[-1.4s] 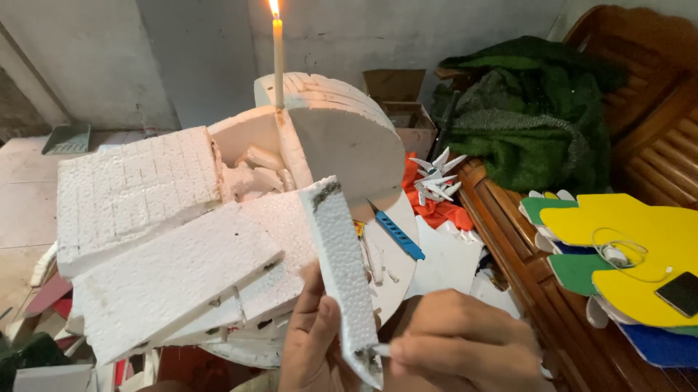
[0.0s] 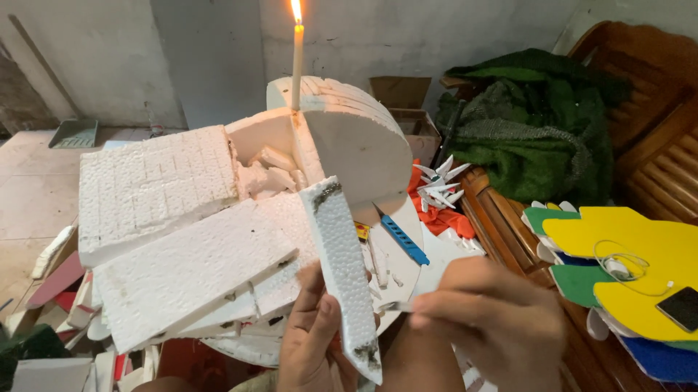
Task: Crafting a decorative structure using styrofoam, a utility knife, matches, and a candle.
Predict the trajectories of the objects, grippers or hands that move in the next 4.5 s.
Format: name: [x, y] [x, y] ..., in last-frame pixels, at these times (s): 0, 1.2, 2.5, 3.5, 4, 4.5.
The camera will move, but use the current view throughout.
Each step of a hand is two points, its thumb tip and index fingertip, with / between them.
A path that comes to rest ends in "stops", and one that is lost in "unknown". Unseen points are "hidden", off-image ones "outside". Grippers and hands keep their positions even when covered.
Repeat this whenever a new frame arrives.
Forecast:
narrow white styrofoam strip: [344, 274] [298, 275] [304, 280] [313, 283] [310, 281] [319, 288]
translucent glue stick: [400, 307] [314, 8] [314, 11] [310, 268] [318, 310] [312, 254]
left hand: [330, 300]/[335, 258] [295, 312]/[287, 264] [289, 309]/[286, 265] [295, 310]/[303, 262] [297, 319]/[298, 266] [305, 327]/[312, 273]
right hand: [410, 325]/[418, 307] [327, 14]/[329, 6] [328, 18]/[329, 10] [337, 265]/[320, 253] [338, 307]/[332, 303] [330, 259]/[322, 245]

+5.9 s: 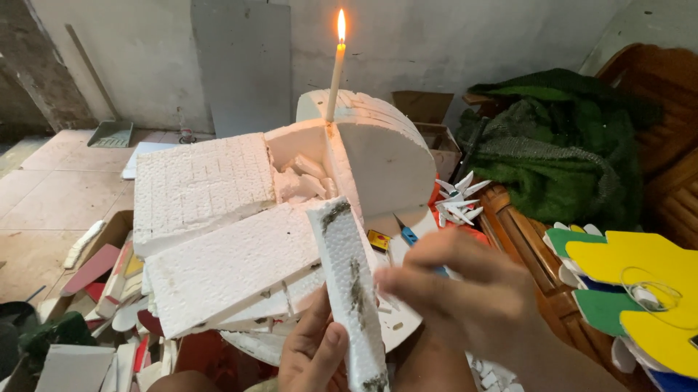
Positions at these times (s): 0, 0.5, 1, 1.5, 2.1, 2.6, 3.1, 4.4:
narrow white styrofoam strip: [353, 292] [351, 282] [319, 277] [323, 278] [325, 275] [323, 278] [323, 277] [311, 281]
translucent glue stick: [373, 292] [474, 239] [468, 268] [461, 277] [474, 257] [393, 219] [382, 226] [390, 205]
left hand: [340, 333]/[342, 278] [321, 333]/[336, 298] [298, 313]/[308, 280] [298, 315]/[313, 286] [315, 325]/[313, 279] [315, 311]/[315, 285] [314, 311]/[316, 285] [307, 322]/[322, 273]
right hand: [386, 288]/[382, 277] [493, 247]/[498, 234] [484, 276]/[486, 267] [477, 284]/[476, 274] [497, 266]/[500, 255] [381, 286]/[403, 224] [367, 292]/[389, 232] [369, 260]/[394, 207]

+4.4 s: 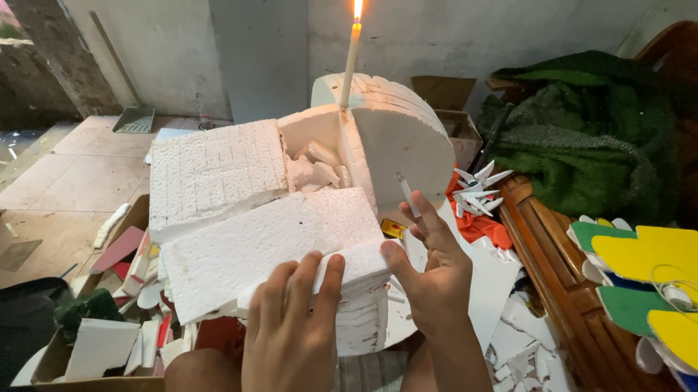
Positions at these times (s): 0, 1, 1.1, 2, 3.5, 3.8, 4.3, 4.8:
narrow white styrofoam strip: [325, 271] [349, 267] [349, 268] [353, 266] [323, 272] [325, 271] stops
left hand: [320, 312]/[336, 264] [325, 306]/[335, 266] [325, 306]/[336, 266] [352, 302]/[345, 254] [331, 295]/[300, 243] [324, 300]/[302, 262] [331, 297]/[316, 262] [325, 297]/[316, 262]
right hand: [385, 252]/[413, 198] [389, 257]/[421, 204] [389, 257]/[420, 203] [390, 256]/[415, 207] [381, 262]/[411, 203] [378, 263]/[405, 207] [383, 261]/[406, 209] [382, 278]/[408, 208]

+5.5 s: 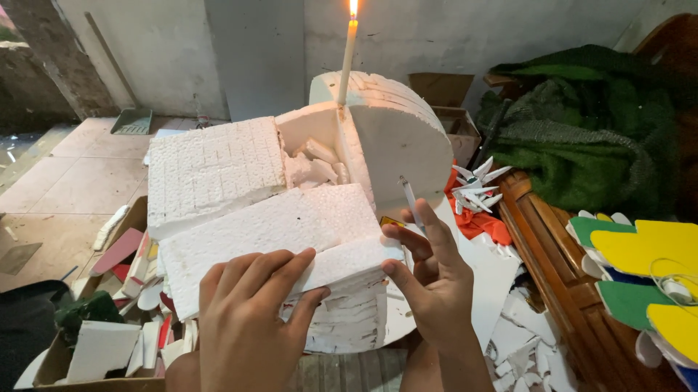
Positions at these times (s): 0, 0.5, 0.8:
translucent glue stick: [410, 199] [411, 202] [459, 213]
brown foam sheet: hidden [227, 232] [345, 201]
left hand: [323, 299]/[310, 259] [323, 299]/[311, 262] [290, 327]/[276, 277]
right hand: [383, 270]/[418, 206] [385, 271]/[418, 208] [425, 274]/[468, 219]

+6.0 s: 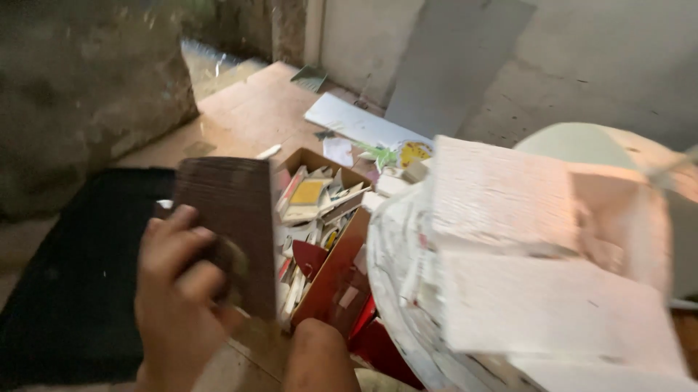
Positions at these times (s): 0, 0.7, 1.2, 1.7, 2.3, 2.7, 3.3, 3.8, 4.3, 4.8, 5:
brown foam sheet: [0, 0] [447, 188] [650, 273] hidden hidden hidden hidden hidden hidden hidden hidden
dark brown foam panel: [227, 231] [613, 311] [650, 273] [566, 290] [560, 283] [615, 265] [635, 322] [549, 262] [524, 273] stops
left hand: [228, 272]/[220, 274] outside/[546, 266] [549, 275]/[531, 231] [497, 362]/[489, 326] [492, 364]/[484, 324] outside/[503, 349] [626, 264]/[634, 250] [537, 261]/[541, 223] [485, 311]/[482, 284] [481, 316]/[483, 286] [481, 316]/[482, 284]
right hand: [304, 349]/[291, 341] [689, 346]/outside outside [615, 266]/[609, 229] [605, 276]/[600, 217] [695, 307]/outside outside/[693, 315] [623, 283]/[608, 259] [595, 284]/[574, 267] [592, 278]/[562, 272] [586, 294]/[555, 268]

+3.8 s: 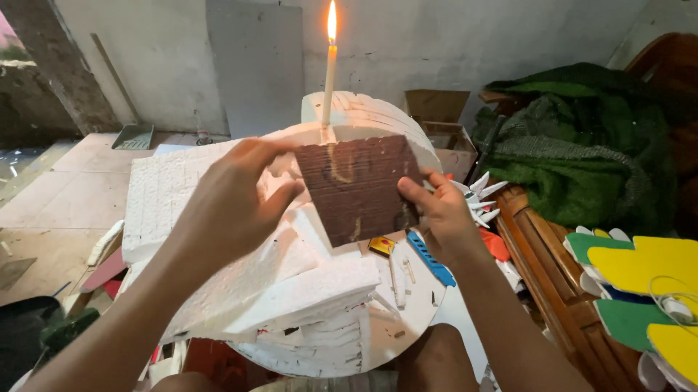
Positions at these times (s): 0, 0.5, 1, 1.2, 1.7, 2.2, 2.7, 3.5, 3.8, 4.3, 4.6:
blue utility knife: [430, 258] [430, 258] hidden hidden hidden hidden hidden [426, 249] [462, 236] [489, 283] [475, 274]
dark brown foam panel: [358, 188] [340, 206] [332, 204] [333, 203] [335, 202] [339, 200] [442, 253] [446, 384] [448, 329] [451, 306] [445, 297]
left hand: [298, 189]/[298, 157] [272, 246]/[276, 225] [278, 252]/[280, 227] [279, 252]/[281, 226] [280, 251]/[282, 225] [281, 257]/[282, 229] [368, 346]/[375, 338] [417, 385]/[417, 374] [422, 320]/[417, 309] [440, 296]/[431, 286] [433, 286]/[428, 280]
right hand: [407, 183]/[402, 169] [387, 192]/[380, 185] [380, 188]/[369, 193] [375, 202]/[364, 191] [375, 201]/[362, 184] [379, 203]/[370, 177] [486, 279]/[492, 235] [422, 262]/[436, 245] [458, 246]/[453, 249] [488, 310]/[483, 272] [476, 308]/[473, 270]

